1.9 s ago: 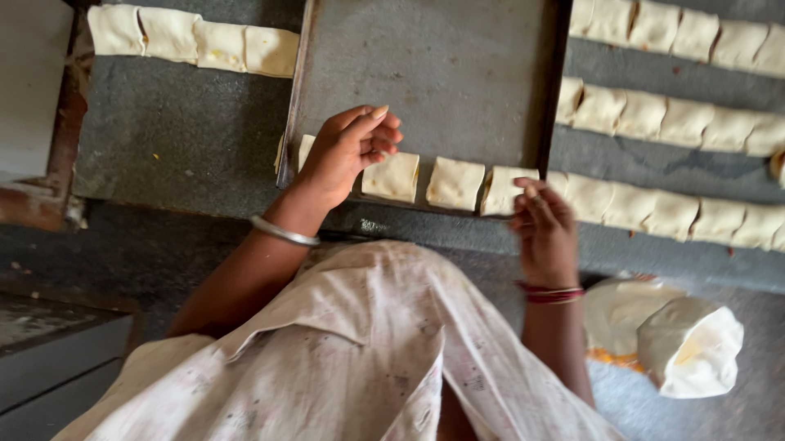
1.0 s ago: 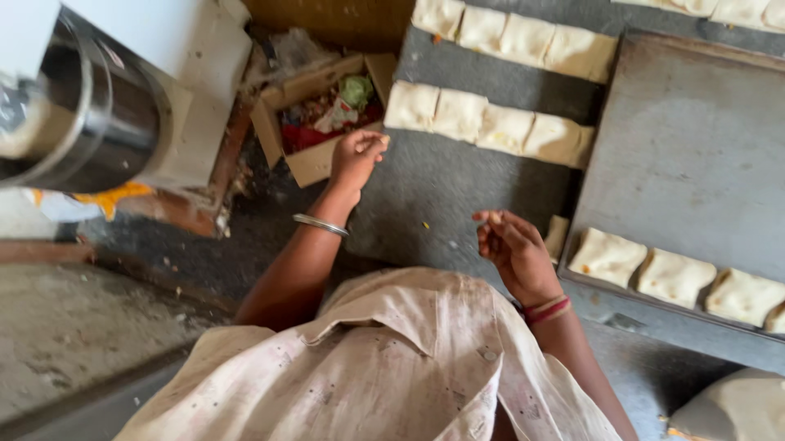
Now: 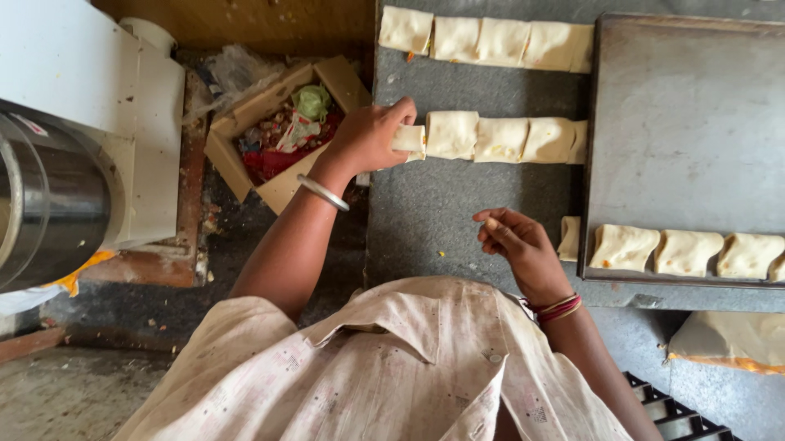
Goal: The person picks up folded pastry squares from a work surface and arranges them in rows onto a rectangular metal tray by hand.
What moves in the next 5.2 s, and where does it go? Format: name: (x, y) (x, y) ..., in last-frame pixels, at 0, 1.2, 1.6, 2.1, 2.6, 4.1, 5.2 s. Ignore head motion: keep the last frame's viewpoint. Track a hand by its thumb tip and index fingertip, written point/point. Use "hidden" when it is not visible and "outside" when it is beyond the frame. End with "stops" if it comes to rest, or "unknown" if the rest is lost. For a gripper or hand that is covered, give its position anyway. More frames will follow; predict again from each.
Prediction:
folded pastry square: (408, 141) (584, 190) (588, 185) (596, 184) (610, 187) stops
folded pastry square: (451, 135) (451, 135) (451, 135) (451, 135) (451, 135) (489, 203) (656, 181)
left hand: (412, 150)/(406, 122) (603, 154)/(577, 126) (617, 177)/(590, 137) (607, 185)/(601, 136) (415, 130)/(405, 110) (472, 215)/(476, 163) (547, 206)/(542, 205)
right hand: (490, 222)/(475, 222) (601, 204)/(610, 173) (601, 205)/(627, 164) (617, 199)/(635, 161) (595, 228)/(593, 214) (513, 213)/(507, 176) (684, 189)/(684, 170)

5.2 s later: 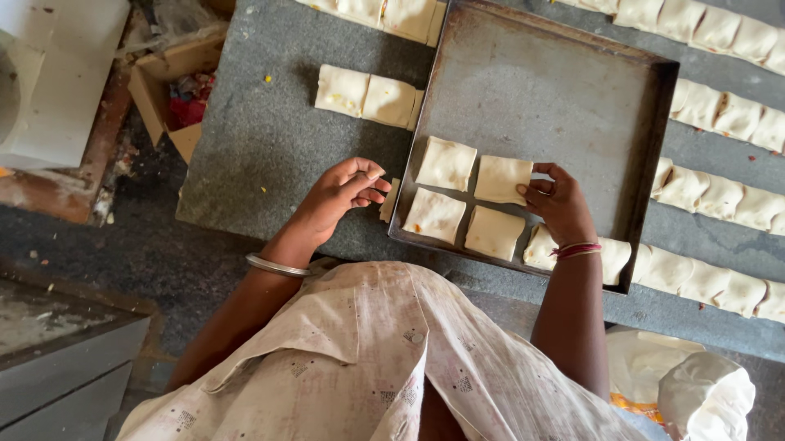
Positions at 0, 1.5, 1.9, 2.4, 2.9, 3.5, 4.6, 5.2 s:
folded pastry square: (342, 91) (348, 154) (388, 181) (578, 196) (540, 199) (541, 197) (550, 204) (550, 204)
left hand: (374, 170)/(379, 174) (345, 161)/(348, 126) (339, 154)/(355, 139) (452, 170)/(454, 168) (334, 165)/(344, 163) (340, 130)/(349, 137) (282, 77)/(289, 94) (314, 175)/(323, 187)
right hand: (520, 189)/(525, 172) (360, 164)/(384, 130) (393, 192)/(394, 170) (587, 205)/(590, 188) (545, 209)/(550, 206) (545, 181)/(550, 170) (553, 185)/(550, 160) (502, 172)/(513, 171)

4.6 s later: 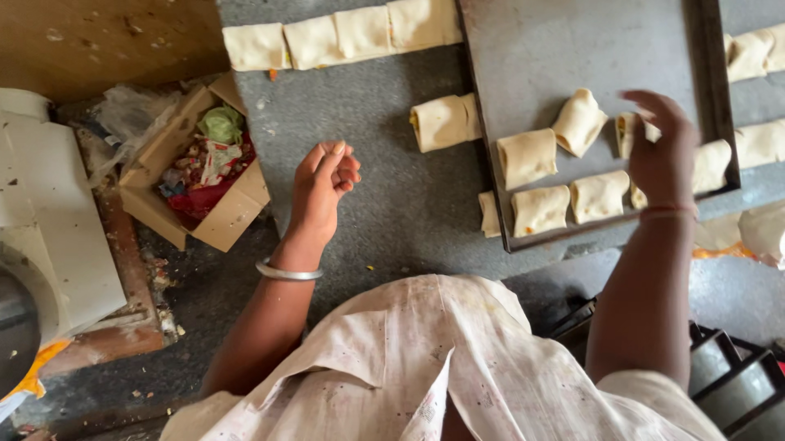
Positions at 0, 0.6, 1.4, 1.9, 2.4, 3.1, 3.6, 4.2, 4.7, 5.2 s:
folded pastry square: (579, 121) (561, 138) (552, 142) stops
folded pastry square: (255, 47) (255, 47) (255, 47) (255, 47) (254, 59) (304, 172) (436, 208) (668, 114) (664, 116) (646, 119)
left hand: (338, 143)/(348, 154) (409, 218)/(416, 222) (403, 219)/(402, 215) (273, 126)/(251, 119) (246, 52)/(235, 50) (308, 174)/(298, 148) (432, 223)/(417, 166) (594, 202)/(570, 167) (598, 203)/(568, 166) (534, 204)/(511, 169)
right hand: (635, 118)/(624, 96) (557, 122)/(563, 115) (546, 135)/(555, 116) (367, 185)/(363, 171) (332, 177)/(322, 165) (344, 171)/(336, 150) (459, 208)/(448, 185) (701, 114)/(693, 98) (710, 114)/(704, 95) (679, 122)/(668, 99)

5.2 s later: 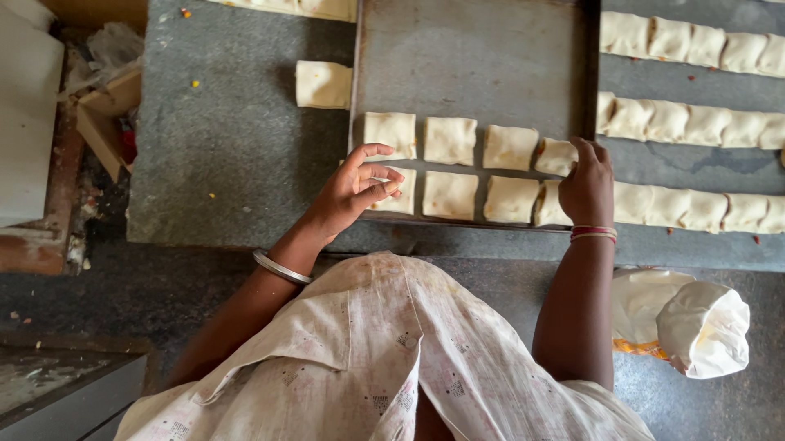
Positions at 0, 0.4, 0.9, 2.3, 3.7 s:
folded pastry square: outside outside outside (252, 145) (395, 91)
left hand: (394, 187)/(391, 155) (272, 162)/(276, 135) (208, 58)/(210, 60) (229, 145)/(243, 128) (316, 198)/(311, 169)
right hand: (581, 164)/(576, 141) (513, 126)/(512, 116) (242, 140)/(244, 126) (265, 140)/(264, 127) (404, 92)/(413, 67)

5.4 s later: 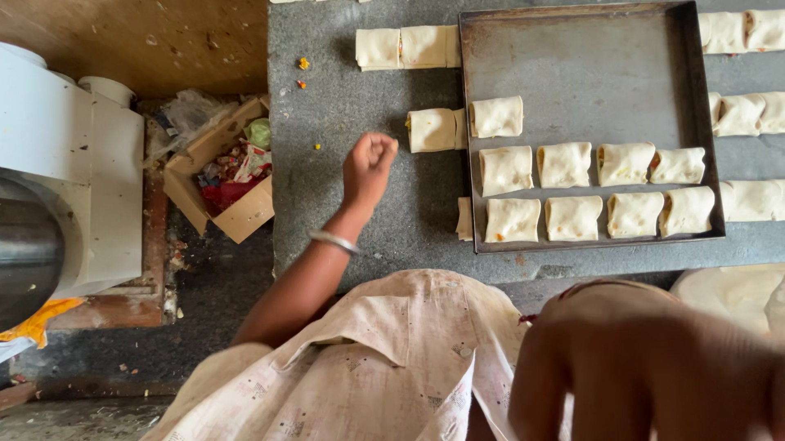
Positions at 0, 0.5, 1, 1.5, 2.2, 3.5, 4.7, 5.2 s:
folded pastry square: (432, 130) (429, 130) (423, 145) (455, 202) (598, 112) (556, 112) stops
folded pastry square: (378, 49) (378, 49) (378, 49) (378, 49) (378, 49) (378, 49) (395, 72) (398, 169)
left hand: (400, 147)/(398, 148) (433, 139)/(416, 115) (422, 156)/(408, 137) (452, 208)/(448, 178) (600, 65)/(568, 75) (373, 171)/(357, 152) (402, 77)/(389, 53) (411, 174)/(416, 146)
right hand: outside (723, 412)/(698, 399) (508, 185)/(505, 145) (474, 198)/(459, 173) (613, 103)/(603, 86) (576, 109)/(594, 76) (438, 172)/(439, 150) (420, 169)/(424, 130)

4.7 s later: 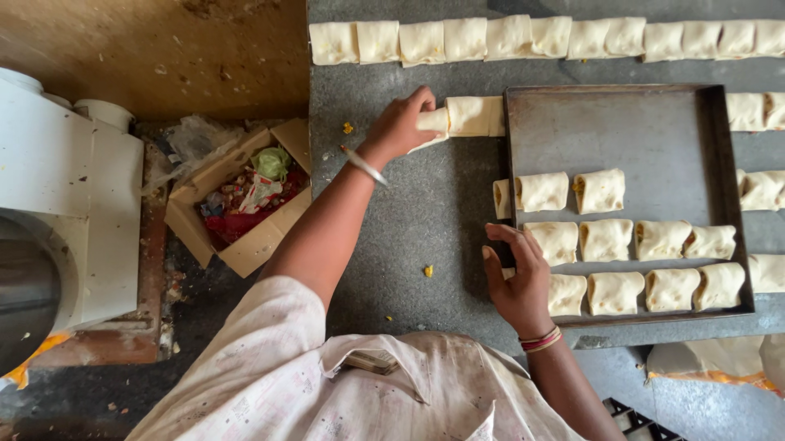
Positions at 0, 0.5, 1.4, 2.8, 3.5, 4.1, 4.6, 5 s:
folded pastry square: (599, 191) (599, 191) (599, 191) (592, 189) (583, 185) stops
folded pastry square: (430, 126) (442, 234) (652, 233) (644, 183) stops
folded pastry square: (470, 116) (470, 116) (470, 116) (470, 116) (470, 116) (466, 110) (439, 193) (499, 274)
left hand: (441, 136)/(431, 112) (460, 246)/(464, 216) (669, 253)/(679, 198) (496, 263)/(479, 227) (412, 234)/(404, 217) (461, 122)/(454, 95) (445, 203)/(435, 177) (506, 286)/(503, 254)
right hand: (492, 250)/(494, 229) (482, 255)/(482, 211) (695, 245)/(683, 210) (587, 191)/(586, 159) (495, 189)/(493, 168) (430, 234)/(435, 197) (476, 218)/(478, 191) (537, 265)/(506, 252)

